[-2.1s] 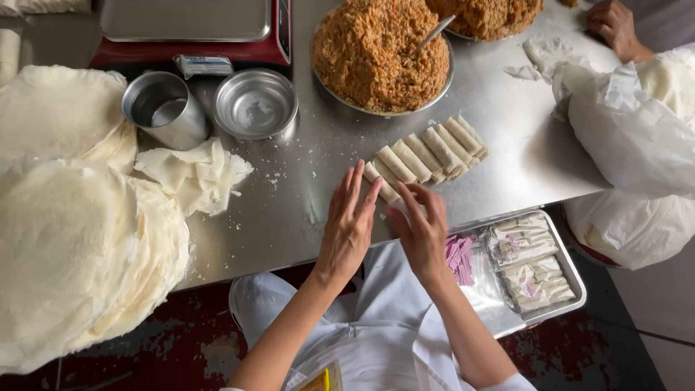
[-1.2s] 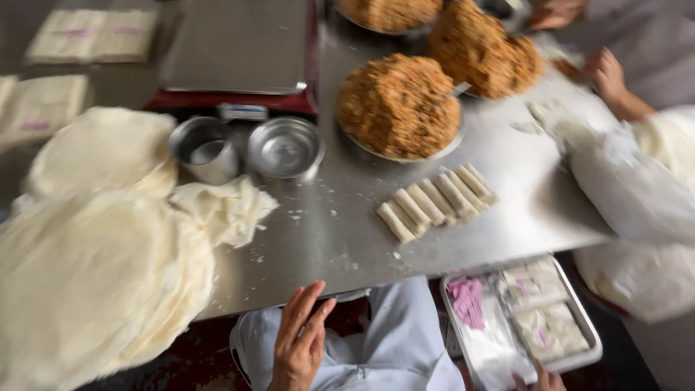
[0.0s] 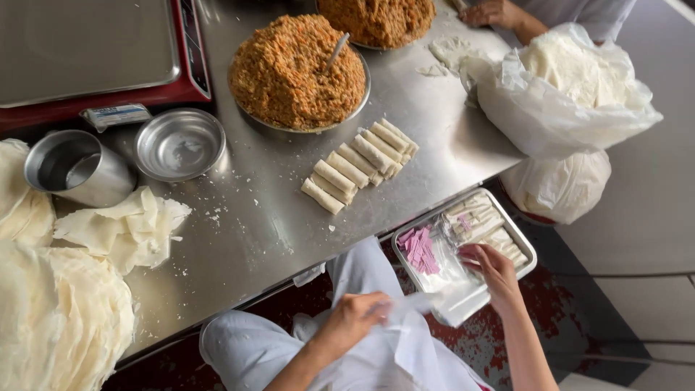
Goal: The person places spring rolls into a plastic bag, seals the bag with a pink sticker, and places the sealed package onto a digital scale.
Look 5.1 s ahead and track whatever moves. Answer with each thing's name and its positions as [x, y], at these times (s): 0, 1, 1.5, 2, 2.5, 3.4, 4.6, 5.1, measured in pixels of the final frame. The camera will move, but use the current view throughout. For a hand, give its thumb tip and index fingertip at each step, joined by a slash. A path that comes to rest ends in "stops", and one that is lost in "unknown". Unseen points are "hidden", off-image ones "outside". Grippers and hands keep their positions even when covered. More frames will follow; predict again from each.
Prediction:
clear plastic bag: [418, 304] [331, 318] [336, 312] [352, 319] [346, 317] [352, 306] [496, 172] [483, 196]
pack of plastic bags with pink labels: [440, 269] [441, 273] [447, 274] [518, 248] [467, 150] [450, 163] [458, 148] [453, 155]
left hand: [392, 312]/[392, 309] [302, 340]/[317, 316] [305, 333]/[320, 308] [327, 333]/[337, 309] [324, 331]/[330, 310] [328, 310]/[338, 298] [473, 170]/[484, 173] [461, 207]/[471, 213]
right hand: [476, 248]/[462, 247] [457, 277]/[462, 259] [465, 274]/[463, 272] [530, 240]/[517, 230] [484, 142]/[484, 142] [412, 104]/[413, 108] [500, 165]/[498, 155] [485, 119]/[479, 122]

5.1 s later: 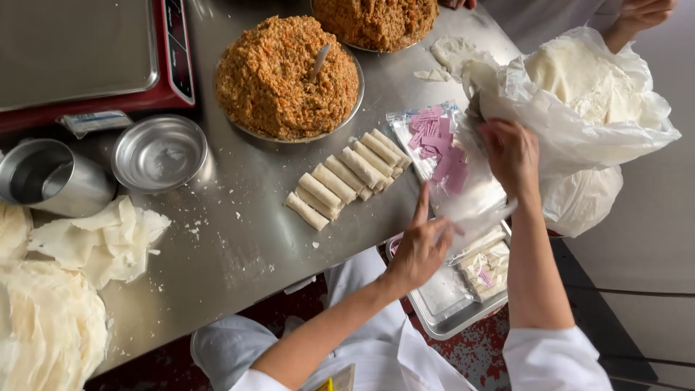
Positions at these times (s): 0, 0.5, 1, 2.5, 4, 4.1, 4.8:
clear plastic bag: [476, 217] [367, 296] [355, 239] [244, 265] [248, 237] stops
left hand: [452, 229]/[462, 234] [346, 296]/[363, 280] [326, 276]/[330, 276] [271, 281]/[272, 279] [437, 223]/[485, 179] [437, 217]/[483, 177] [449, 194]/[472, 176]
right hand: [485, 130]/[478, 132] [447, 134]/[432, 129] [414, 271]/[394, 246] [299, 310]/[287, 305] [478, 187]/[494, 167] [477, 186]/[494, 168] [509, 195]/[501, 195]

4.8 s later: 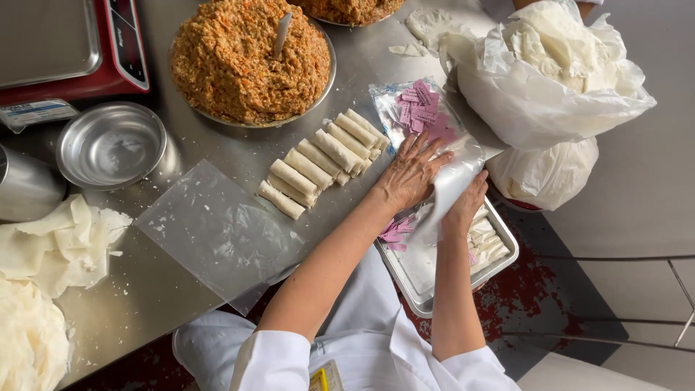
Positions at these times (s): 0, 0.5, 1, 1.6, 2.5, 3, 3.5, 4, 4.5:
pack of plastic bags with pink labels: [432, 141] [427, 143] [438, 144] [447, 151] [441, 147] [440, 143] [433, 147] [433, 145] [432, 136]
clear plastic bag: hidden [458, 214] [490, 205] [487, 211] [498, 211] [488, 214] [484, 206] [473, 227] [475, 217]
left hand: [429, 175]/[452, 155] [423, 167]/[448, 149] [442, 204]/[447, 147] [433, 132]/[438, 123] [461, 171]/[463, 159] [456, 169]/[462, 165] [462, 165]/[465, 161] [445, 155]/[447, 153] [464, 156]/[464, 159]
right hand: [490, 173]/[482, 173] [464, 187]/[480, 180] [495, 172]/[496, 161] [494, 178]/[495, 164] [499, 168]/[495, 165] [484, 170]/[485, 171] [481, 157]/[482, 158] [486, 179]/[492, 156] [467, 151]/[467, 163]

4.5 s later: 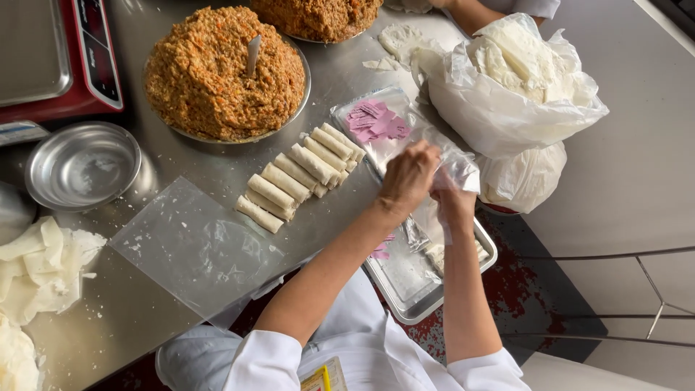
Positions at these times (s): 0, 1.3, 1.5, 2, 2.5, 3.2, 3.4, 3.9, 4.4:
pack of plastic bags with pink labels: [404, 147] [425, 151] [443, 191] [429, 270] [407, 274] [375, 294] stops
clear plastic bag: [447, 223] [448, 237] [464, 272] [441, 346] [507, 349] [220, 338] [203, 345] [309, 371] [402, 283]
left hand: [435, 165]/[436, 168] [387, 141]/[398, 108] [422, 168]/[442, 147] [391, 252]/[413, 242] [387, 270]/[396, 241] [181, 386]/[181, 348] outside/[151, 378] [274, 387]/[261, 359] [208, 317]/[217, 315]
right hand: [437, 160]/[438, 171] [452, 201]/[451, 192] [480, 232]/[478, 229] [452, 308]/[450, 294] [463, 293]/[462, 291] [242, 231]/[214, 209] [249, 236]/[226, 209] [356, 353]/[337, 333] [413, 267]/[417, 235]

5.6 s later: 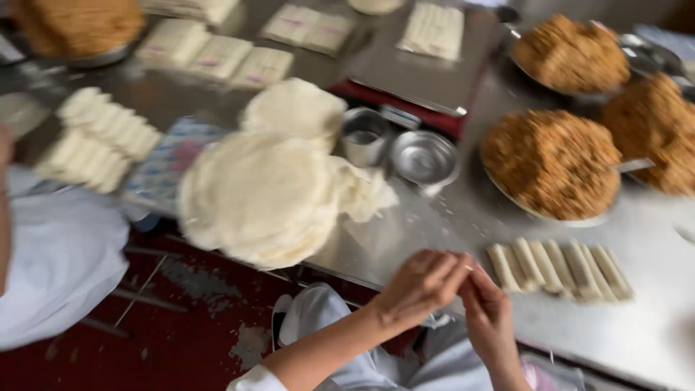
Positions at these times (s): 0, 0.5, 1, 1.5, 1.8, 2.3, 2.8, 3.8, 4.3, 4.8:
clear plastic bag: [437, 255] [475, 244] [455, 287] [433, 254] [426, 248] [404, 236] stops
bunch of spring rolls: [545, 266] [545, 266] [545, 266] [545, 266] [545, 266] [565, 248] [546, 266] [495, 276] [467, 279] [507, 247]
left hand: [464, 265]/[469, 258] [517, 357]/[517, 309] [383, 236]/[386, 204] [392, 230]/[382, 229] [440, 262]/[436, 222] [554, 252]/[553, 232] [553, 277]/[552, 244] [497, 285]/[510, 263] [474, 283]/[477, 260] [515, 244]/[513, 218]
right hand: [462, 282]/[454, 273] [459, 245]/[477, 203] [463, 280]/[450, 234] [556, 266]/[491, 239] [532, 282]/[516, 261] [584, 258]/[588, 255] [553, 279]/[557, 265] [504, 286]/[516, 268] [494, 301]/[493, 289] [541, 241]/[544, 229]

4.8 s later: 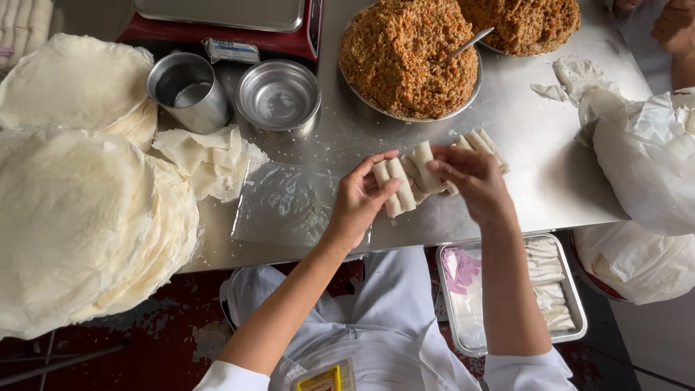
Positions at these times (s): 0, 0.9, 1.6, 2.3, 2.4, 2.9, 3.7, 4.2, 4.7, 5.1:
bunch of spring rolls: [394, 185] [366, 206] [364, 214] [345, 237] [344, 239] [345, 216] [345, 219] [337, 230] [345, 233] [341, 249]
left hand: [399, 180]/[391, 151] [358, 193]/[367, 175] [367, 216]/[368, 177] [340, 246]/[333, 211] [316, 250]/[287, 196] [352, 196]/[360, 193] [358, 195]/[371, 173] [353, 214]/[356, 184] [359, 226]/[370, 233] [368, 256]/[372, 209]
right hand: [424, 166]/[425, 151] [392, 206]/[379, 189] [373, 212]/[372, 194] [354, 250]/[353, 223] [357, 253]/[355, 224] [418, 173]/[424, 156] [381, 225]/[368, 206] [364, 236]/[356, 199] [369, 229]/[367, 198] [370, 255]/[365, 232]

